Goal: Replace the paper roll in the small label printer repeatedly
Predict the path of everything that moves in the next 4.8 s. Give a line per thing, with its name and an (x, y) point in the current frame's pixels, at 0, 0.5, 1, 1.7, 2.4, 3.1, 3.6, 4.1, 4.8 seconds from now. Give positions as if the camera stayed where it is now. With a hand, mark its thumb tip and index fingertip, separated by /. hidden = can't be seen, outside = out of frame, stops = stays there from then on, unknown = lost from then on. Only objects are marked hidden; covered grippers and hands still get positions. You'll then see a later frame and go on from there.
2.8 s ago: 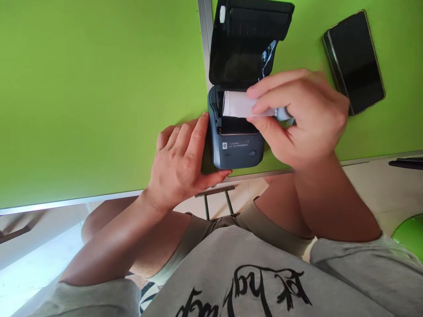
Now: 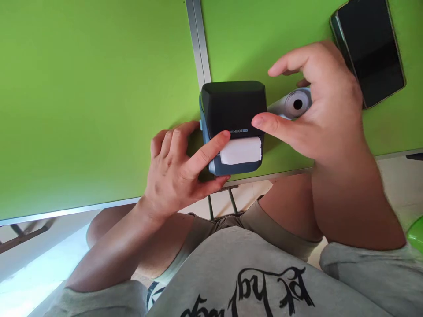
white paper roll with wide core: hidden hidden hidden hidden hidden hidden (236, 132) (236, 132) (236, 122)
left hand: (226, 175)/(228, 132) (225, 173)/(225, 132) (228, 174)/(224, 133) (231, 178)/(209, 121) (229, 175)/(207, 115) (228, 175)/(207, 118) (230, 177)/(203, 119) stops
right hand: (246, 121)/(267, 81) (243, 128)/(258, 83) (243, 127)/(265, 80) (265, 105)/(260, 96) (266, 106)/(259, 96) (240, 150)/(241, 98) (257, 116)/(261, 88) (252, 97)/(246, 93) (222, 121)/(226, 112)

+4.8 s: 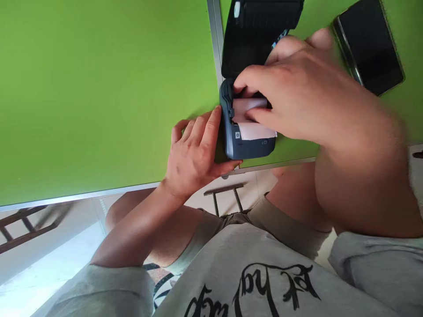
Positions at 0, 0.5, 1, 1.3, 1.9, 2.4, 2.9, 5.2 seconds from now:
small dark label printer: (248, 110) (248, 108) (247, 105) (246, 104) (244, 104) (245, 104) (247, 104) (252, 89)
white paper roll with wide core: (250, 109) (291, 77) (340, 40) (336, 38) (313, 52) (312, 69) stops
white paper roll with narrow core: (298, 95) (298, 95) (298, 95) (298, 95) (298, 95) (298, 95) (298, 95) (256, 76)
left hand: (245, 162)/(218, 109) (242, 140)/(220, 98) unknown

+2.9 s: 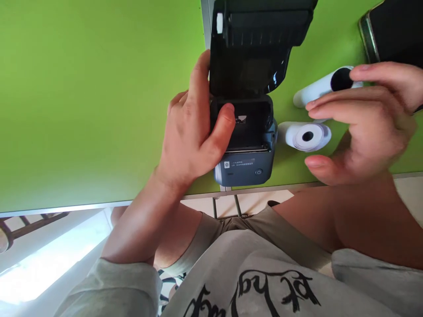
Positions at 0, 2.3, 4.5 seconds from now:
small dark label printer: (245, 126) (243, 136) (243, 136)
white paper roll with narrow core: (303, 137) (252, 111) (269, 137)
left hand: (231, 110)/(218, 56) (290, 171)/(255, 90) (295, 196)/(305, 107)
right hand: (298, 162)/(301, 113) (266, 133)/(267, 122) (287, 136)/(257, 102)

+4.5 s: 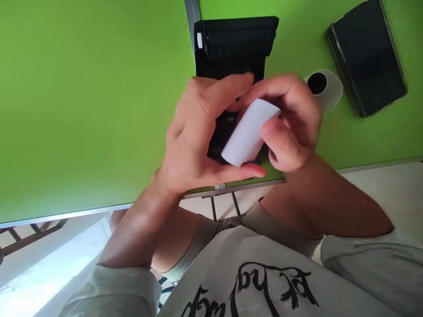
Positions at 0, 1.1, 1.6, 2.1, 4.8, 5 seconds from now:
white paper roll with narrow core: (250, 133) (225, 121) (236, 136) (248, 126) (259, 135) (256, 132)
left hand: (276, 184)/(274, 105) (257, 186)/(235, 89) unknown
right hand: (264, 131)/(238, 104) (237, 144)/(238, 112) (224, 140)/(226, 134) (238, 144)/(237, 108) unknown

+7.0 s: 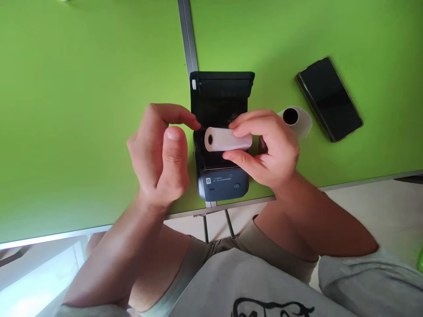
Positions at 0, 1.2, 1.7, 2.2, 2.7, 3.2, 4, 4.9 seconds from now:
small dark label printer: (221, 151) (221, 151) (223, 152) (224, 153) (223, 158) (224, 161) (227, 162) (223, 159)
white paper roll with narrow core: (227, 139) (222, 141) (219, 161) (225, 162) hidden hidden hidden hidden
right hand: (220, 154)/(231, 141) (230, 145)/(233, 150) (228, 174)/(235, 178) (252, 166)/(249, 150) (238, 149)/(244, 143) (230, 162)/(223, 139) (231, 157)/(221, 136) (229, 150)/(226, 132)

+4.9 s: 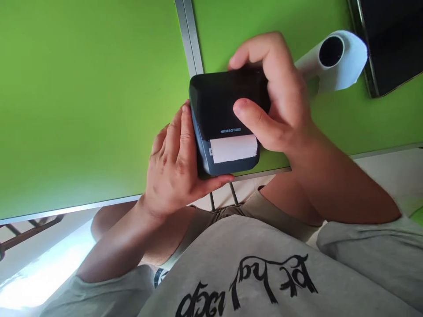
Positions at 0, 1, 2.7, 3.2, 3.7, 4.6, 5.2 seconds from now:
small dark label printer: (228, 122) (228, 122) (230, 106) (224, 105) (227, 105) stops
white paper roll with narrow core: hidden hidden (226, 116) (235, 117) (279, 81) (360, 15) (373, 8)
left hand: (233, 187)/(193, 100) (230, 184)/(201, 108) (204, 116)/(202, 64) (195, 122)/(201, 61) (194, 118)/(202, 59) (196, 118)/(198, 61) (195, 121)/(199, 59)
right hand: (237, 106)/(232, 81) (289, 60)/(243, 70) (237, 100)/(230, 90) (240, 122)/(245, 102) unknown

